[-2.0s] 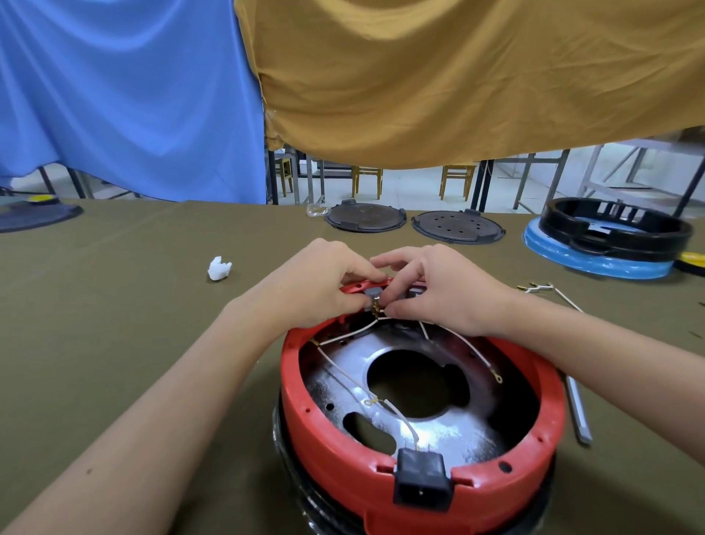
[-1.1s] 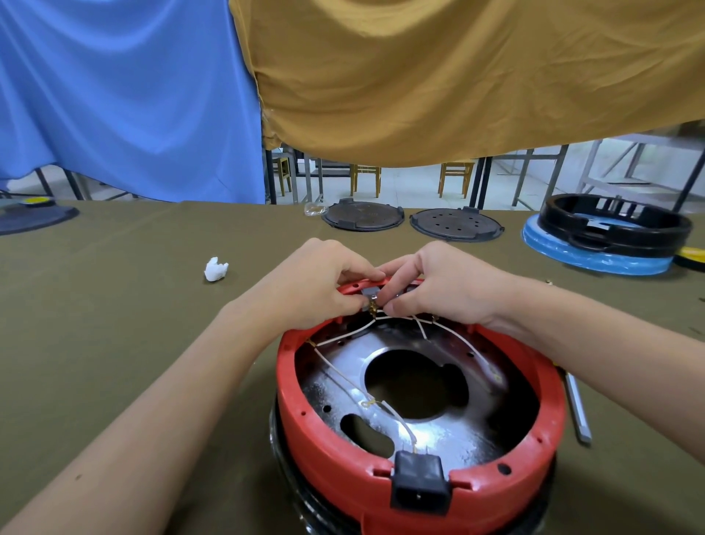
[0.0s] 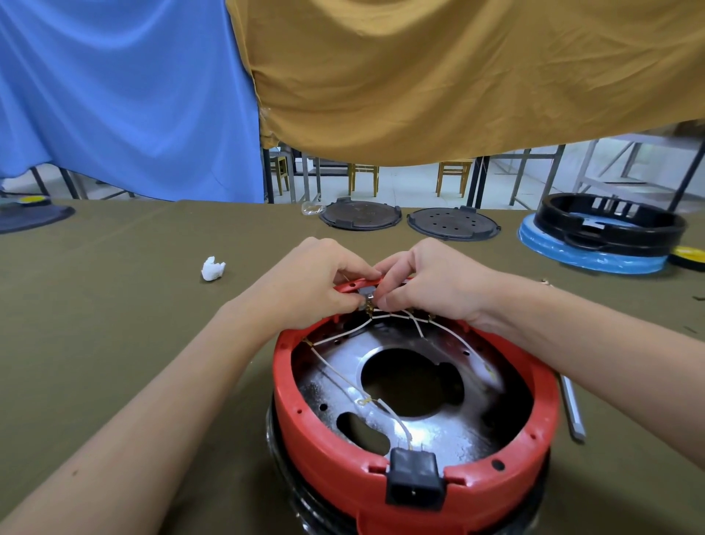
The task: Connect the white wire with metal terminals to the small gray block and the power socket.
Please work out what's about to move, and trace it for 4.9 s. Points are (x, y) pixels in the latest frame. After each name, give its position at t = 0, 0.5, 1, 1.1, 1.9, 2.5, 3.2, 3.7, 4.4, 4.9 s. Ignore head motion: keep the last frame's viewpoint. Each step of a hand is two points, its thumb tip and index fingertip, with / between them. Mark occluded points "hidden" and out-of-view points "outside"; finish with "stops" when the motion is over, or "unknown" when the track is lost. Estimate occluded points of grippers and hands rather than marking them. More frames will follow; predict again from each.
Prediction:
round red appliance housing with black base: (413, 407) (408, 404) (402, 400) (398, 401) (396, 402) (401, 393) (406, 393) (421, 397) stops
long white wire with brass terminals: hidden hidden hidden hidden hidden (546, 315) (527, 248) (423, 266) (428, 278) (443, 291)
left hand: (365, 297)/(387, 279) (366, 299)/(391, 278) (381, 315)/(405, 280) (383, 309)/(393, 288) (383, 297)/(390, 277) (367, 276)/(386, 274) (373, 278)/(389, 271) (415, 230)/(418, 223) (421, 231)/(428, 228) (417, 229)/(436, 222)
right hand: (383, 306)/(371, 304) (396, 279)/(381, 281) (430, 290)/(416, 283) (431, 289)/(419, 280) (479, 244)/(459, 250) (524, 318)/(550, 319) (515, 217)/(522, 234) (417, 262)/(424, 273) (414, 262)/(418, 262) (423, 263)/(434, 268)

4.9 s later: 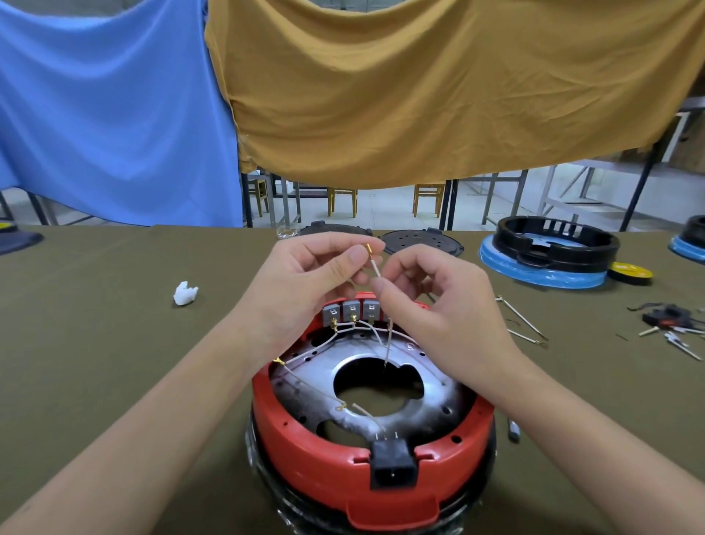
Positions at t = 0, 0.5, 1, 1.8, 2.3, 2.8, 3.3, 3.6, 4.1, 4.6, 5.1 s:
round red appliance housing with black base: (373, 407) (373, 407) (373, 407) (373, 407) (373, 407) (372, 408) (365, 417) (363, 418) stops
long white wire with brass terminals: (390, 309) (397, 327) (399, 325) (357, 328) (349, 376) (339, 351) hidden hidden hidden (363, 318) (364, 324)
left hand: (364, 256)/(382, 249) (360, 249)/(378, 246) (364, 260)/(373, 266) (376, 286)/(376, 301) (391, 321)/(377, 331) (373, 324)/(379, 336) (388, 321)/(380, 326) (384, 322)/(379, 327) (377, 322)/(382, 328) (385, 319)/(390, 320) (380, 320)/(378, 321)
right hand: (373, 285)/(381, 289) (379, 281)/(381, 290) (377, 274)/(376, 283) (384, 291)/(381, 288) (395, 321)/(395, 327) (410, 303)/(392, 292) (418, 313)/(396, 296) stops

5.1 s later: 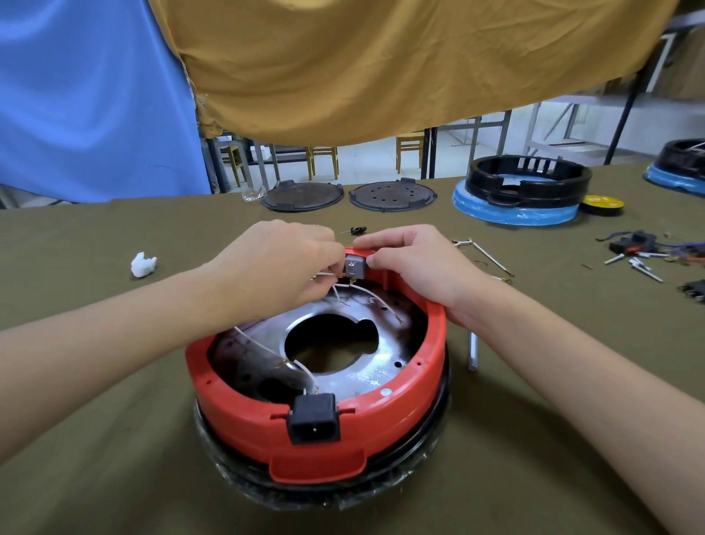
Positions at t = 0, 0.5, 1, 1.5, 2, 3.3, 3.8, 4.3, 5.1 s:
round red appliance housing with black base: (319, 367) (319, 367) (319, 368) (319, 368) (319, 367) (302, 375) stops
long white wire with brass terminals: (321, 275) hidden hidden hidden (219, 242) hidden (237, 265) (236, 266) (245, 269)
left hand: (337, 269)/(336, 271) (355, 265)/(322, 271) (343, 259)/(316, 272) (346, 253)/(325, 274) (346, 256)/(333, 268) (333, 281)/(332, 288) (335, 277)/(326, 284) (336, 277)/(322, 286) (325, 297)/(329, 298)
right hand: (372, 263)/(353, 247) (368, 265)/(350, 248) (345, 265)/(346, 258) (344, 262)/(346, 257) (360, 239)/(350, 250) (373, 270)/(344, 267) (373, 273)/(343, 272) (372, 274)/(346, 276) (372, 275)/(342, 269)

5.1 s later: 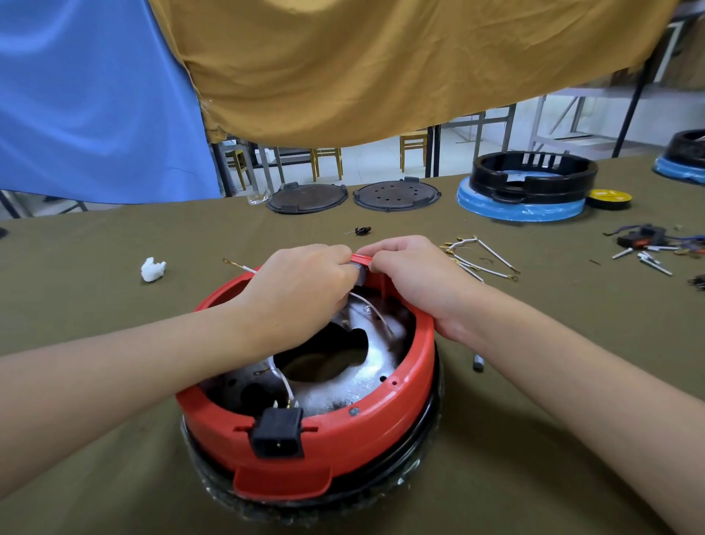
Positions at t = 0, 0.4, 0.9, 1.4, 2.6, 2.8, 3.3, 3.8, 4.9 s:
round red appliance housing with black base: (307, 376) (303, 377) (301, 380) (299, 376) (318, 377) (329, 379) stops
long white wire with brass terminals: (252, 271) (320, 288) (263, 373) (294, 330) (308, 325) (310, 330) (309, 325) (309, 326) (312, 332)
left hand: (331, 297)/(334, 298) (348, 284)/(346, 284) (337, 286)/(336, 298) (338, 288)/(335, 289) (308, 272)/(312, 262) (320, 274)/(317, 264) (350, 274)/(336, 264) (351, 273)/(333, 262) (352, 275)/(351, 259)
right hand: (377, 274)/(347, 269) (375, 277)/(349, 274) (369, 276)/(345, 268) (373, 274)/(348, 264) (358, 275)/(351, 259) stops

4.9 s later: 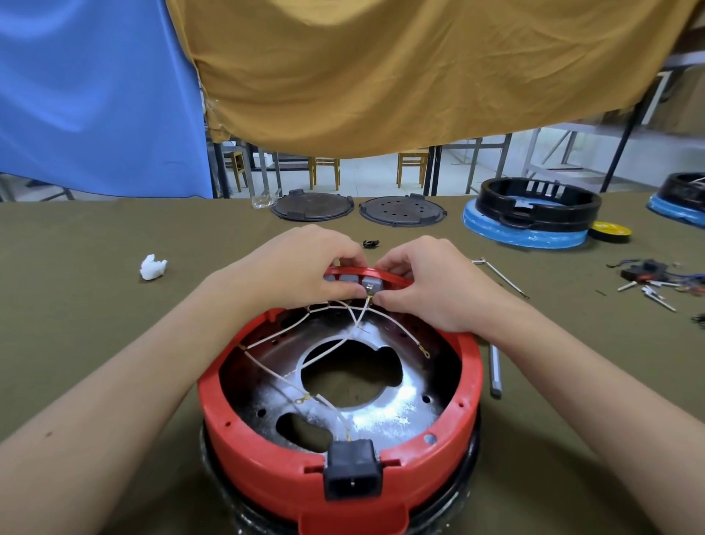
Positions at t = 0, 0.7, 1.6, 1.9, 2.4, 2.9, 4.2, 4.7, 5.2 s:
round red appliance housing with black base: (342, 398) (342, 395) (342, 382) (344, 382) (344, 381) (347, 385) stops
short white wire with brass terminal: hidden hidden (471, 264) (477, 265) (455, 258) (387, 271) (351, 276) (346, 283) (330, 291)
left hand: (368, 289)/(367, 273) (331, 278)/(353, 254) (319, 268)/(331, 259) (321, 269)/(330, 260) (321, 268)/(331, 260) (372, 254)/(375, 238) (342, 248)/(341, 259) (356, 260)/(363, 273) (340, 268)/(343, 280)
right hand: (372, 291)/(367, 283) (378, 282)/(368, 288) (465, 278)/(479, 294) (468, 249)/(468, 268) (442, 243)/(435, 247) (372, 254)/(371, 260) (378, 245)/(368, 240) (362, 262)/(353, 260) (390, 275)/(362, 261)

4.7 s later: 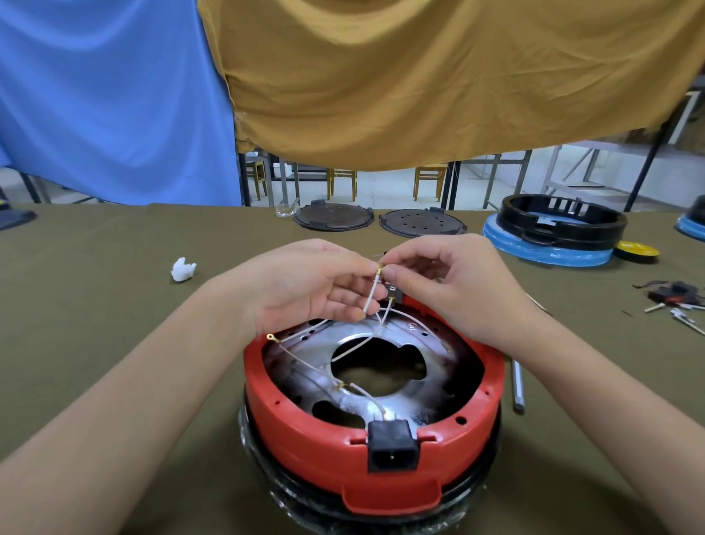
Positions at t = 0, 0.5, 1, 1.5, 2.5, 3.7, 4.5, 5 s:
round red appliance housing with black base: (373, 392) (370, 393) (363, 401) (363, 401) (363, 401) (336, 406) stops
short white wire with brass terminal: (372, 291) (356, 299) (380, 301) (380, 299) (375, 278) (384, 323) stops
left hand: (383, 269)/(390, 283) (366, 277)/(368, 289) (380, 272)/(382, 293) (384, 270)/(387, 282) (376, 277)/(376, 284) (372, 304)/(364, 317) stops
right hand: (389, 272)/(380, 269) (413, 286)/(386, 271) (400, 275)/(381, 265) (389, 281)/(383, 273) (404, 257)/(396, 249) (410, 296)/(393, 294) stops

